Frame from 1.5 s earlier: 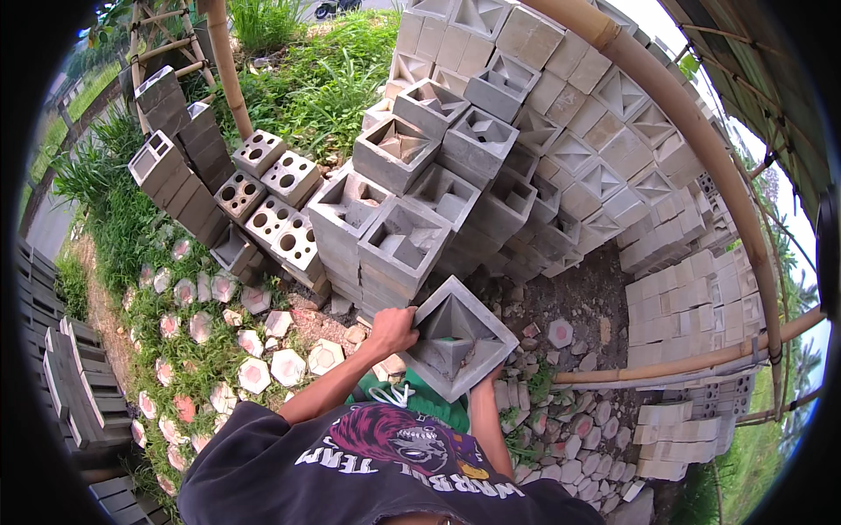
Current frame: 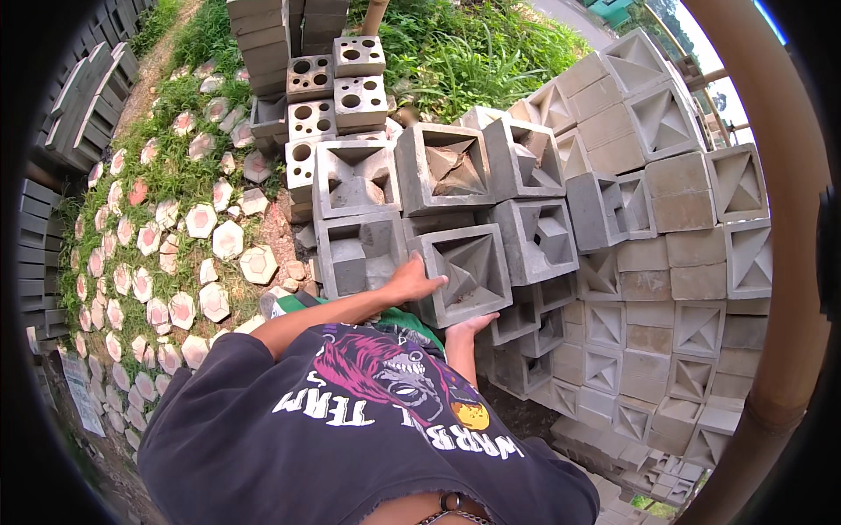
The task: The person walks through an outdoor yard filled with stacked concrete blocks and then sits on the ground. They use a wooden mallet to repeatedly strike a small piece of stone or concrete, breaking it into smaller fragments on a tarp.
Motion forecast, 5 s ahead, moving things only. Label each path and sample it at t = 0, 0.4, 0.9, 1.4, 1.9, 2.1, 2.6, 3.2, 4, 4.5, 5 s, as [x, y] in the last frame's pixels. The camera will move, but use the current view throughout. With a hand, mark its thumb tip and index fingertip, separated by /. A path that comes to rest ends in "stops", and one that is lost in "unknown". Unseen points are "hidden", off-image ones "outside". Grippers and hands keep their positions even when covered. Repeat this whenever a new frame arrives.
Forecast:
grey concrete breeze block with star pattern: [463, 274] [460, 247] [453, 248] hidden hidden hidden hidden hidden hidden hidden hidden
left hand: [443, 278]/[408, 239] [438, 248]/[409, 214] [333, 303]/[331, 310] [169, 358]/[183, 353] [143, 379]/[153, 367] [109, 366]/[120, 365] [74, 362]/[81, 371] unknown
right hand: [501, 311]/[481, 284] [498, 275]/[481, 253] [382, 302]/[367, 307] [174, 264]/[183, 283] [119, 326]/[126, 337] [88, 325]/[94, 333] [72, 350]/[72, 344] unknown

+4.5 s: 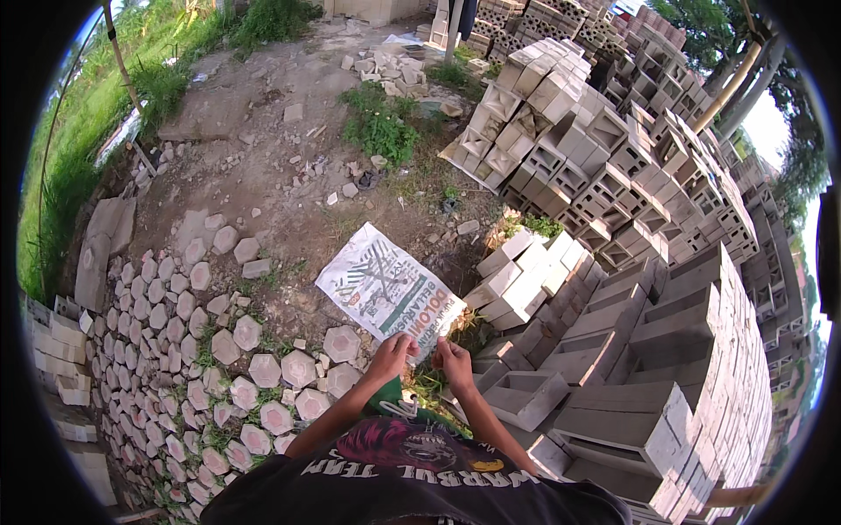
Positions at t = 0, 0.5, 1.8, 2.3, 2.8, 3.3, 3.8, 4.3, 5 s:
left hand: [406, 336]/[413, 348] [436, 242]/[425, 245] [432, 84]/[429, 88] [442, 56]/[435, 59] [437, 48]/[433, 52] [435, 19]/[435, 21] [447, 15]/[447, 22] [435, 19]/[437, 22] [414, 7]/[417, 10]
right hand: [440, 339]/[437, 357] [443, 240]/[449, 244] [443, 86]/[445, 93] [446, 57]/[449, 61] [443, 50]/[448, 55] [451, 22]/[450, 26] [456, 16]/[456, 20] [460, 15]/[459, 20] [417, 7]/[413, 10]

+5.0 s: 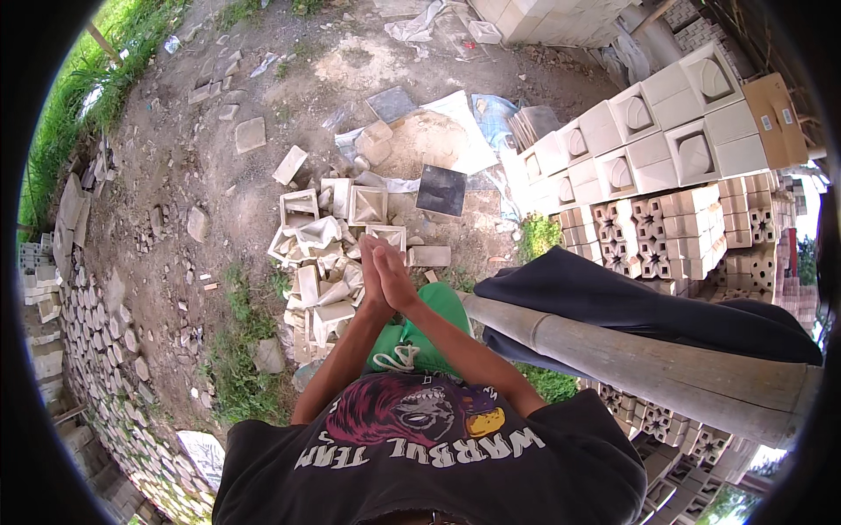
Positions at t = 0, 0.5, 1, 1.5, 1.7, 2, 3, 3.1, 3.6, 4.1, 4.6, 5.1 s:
left hand: [359, 247]/[387, 237] [361, 190]/[379, 190] [388, 188]/[406, 196] [428, 155]/[420, 164] [412, 147]/[404, 157] [418, 139]/[412, 150] [379, 105]/[382, 117] [375, 109]/[378, 123] [369, 140]/[371, 154] [407, 143]/[408, 157] [443, 163]/[439, 175] [432, 193]/[420, 198]
right hand: [375, 249]/[370, 238] [402, 195]/[393, 200] [411, 189]/[400, 184] [442, 196]/[439, 197] [461, 218]/[459, 225] [477, 239]/[477, 248] [485, 142]/[490, 150] [483, 141]/[487, 148] [475, 125]/[480, 130] [492, 129]/[493, 134] [488, 143]/[490, 143] [449, 179]/[444, 172]

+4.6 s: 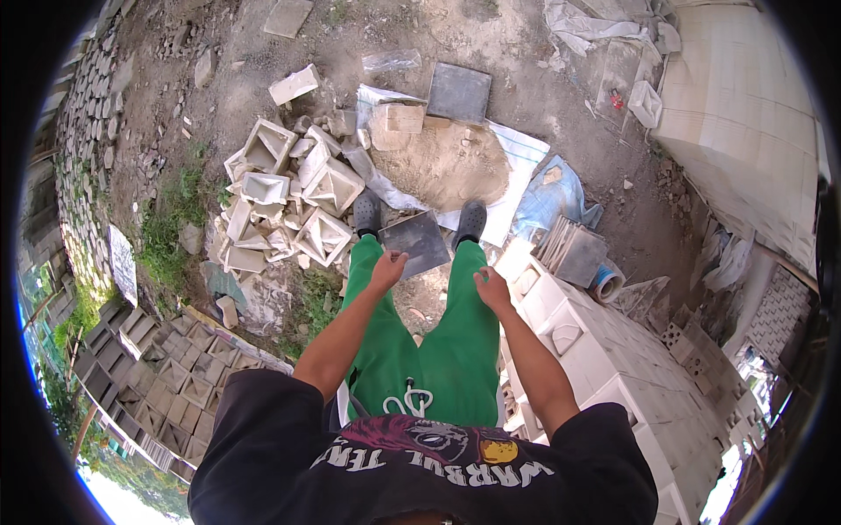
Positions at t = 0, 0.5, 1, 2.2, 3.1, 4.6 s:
wooden mallet: [399, 123] [399, 123] [399, 123] [399, 123] [399, 123] [412, 109]
left hand: [405, 253]/[397, 252] [400, 234]/[389, 225] [409, 242]/[402, 224] [405, 240]/[406, 225] [415, 234]/[412, 220] [359, 133]/[351, 128]
right hand: [475, 273]/[482, 269] [429, 236]/[436, 222] [428, 235]/[422, 220] [428, 234]/[425, 215] [478, 161]/[485, 146] [445, 128]/[446, 116]

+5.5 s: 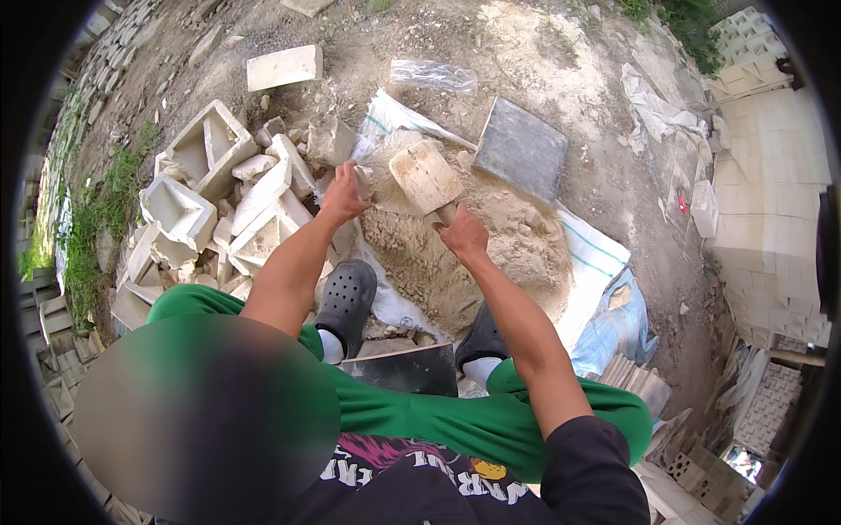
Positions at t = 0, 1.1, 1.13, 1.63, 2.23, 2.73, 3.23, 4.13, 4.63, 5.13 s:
wooden mallet: [428, 181] [477, 218] [477, 217] [459, 191] [456, 176] [457, 175] [455, 181] [476, 170] [453, 185] [457, 190]
small pale concrete piece: [359, 181] [413, 180] [414, 184] [411, 176] [410, 175] [409, 175] [411, 175] [397, 176] stops
left hand: [366, 205]/[353, 164] [404, 201]/[410, 164] [403, 202]/[411, 165] [408, 197]/[406, 158] [407, 196]/[399, 169] [402, 195]/[397, 168] [402, 195]/[399, 170] [391, 196]/[385, 164] [388, 194]/[380, 166] [394, 194]/[386, 170]
right hand: [441, 228]/[461, 214] [453, 247]/[468, 252] [453, 247]/[469, 251] [441, 228]/[452, 225] [437, 214]/[452, 210] [436, 211]/[451, 208] [436, 220]/[448, 215] [450, 207]/[456, 212] [437, 222]/[447, 223] [442, 226]/[453, 225]

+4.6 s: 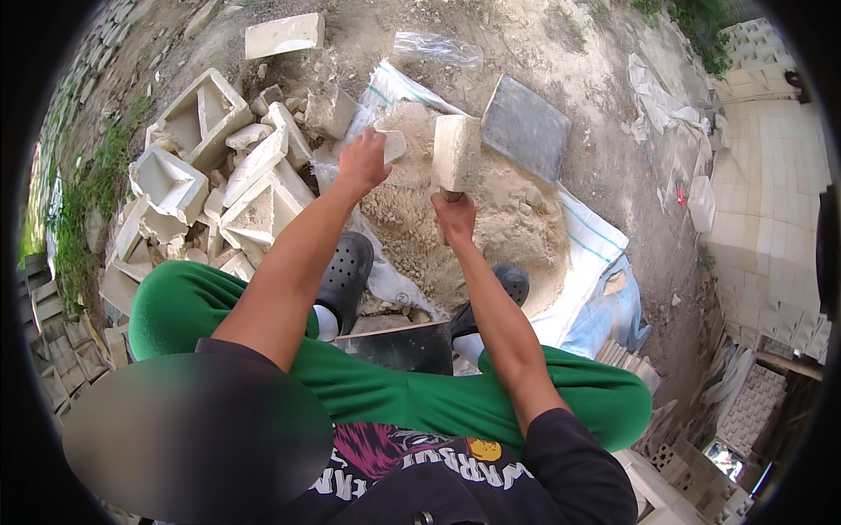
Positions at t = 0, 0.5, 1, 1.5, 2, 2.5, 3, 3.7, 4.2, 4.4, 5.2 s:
wooden mallet: [455, 157] [459, 163] [452, 167] [449, 160] [456, 150] [461, 154] [442, 152] [455, 144] [440, 156] [446, 140] [444, 151]

